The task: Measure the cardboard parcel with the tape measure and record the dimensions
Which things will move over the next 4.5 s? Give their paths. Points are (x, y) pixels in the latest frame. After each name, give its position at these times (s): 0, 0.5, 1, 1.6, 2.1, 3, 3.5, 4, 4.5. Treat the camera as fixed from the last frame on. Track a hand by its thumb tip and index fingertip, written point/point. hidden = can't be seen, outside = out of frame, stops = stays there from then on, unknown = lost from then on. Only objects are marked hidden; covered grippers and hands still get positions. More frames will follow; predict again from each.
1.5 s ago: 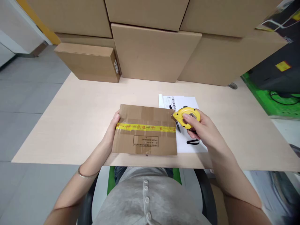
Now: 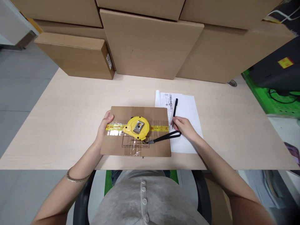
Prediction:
black pen: (175, 112) (185, 107) (188, 119) stops
right hand: (172, 116)/(174, 126) (168, 117)/(172, 119) (167, 126)/(172, 125) stops

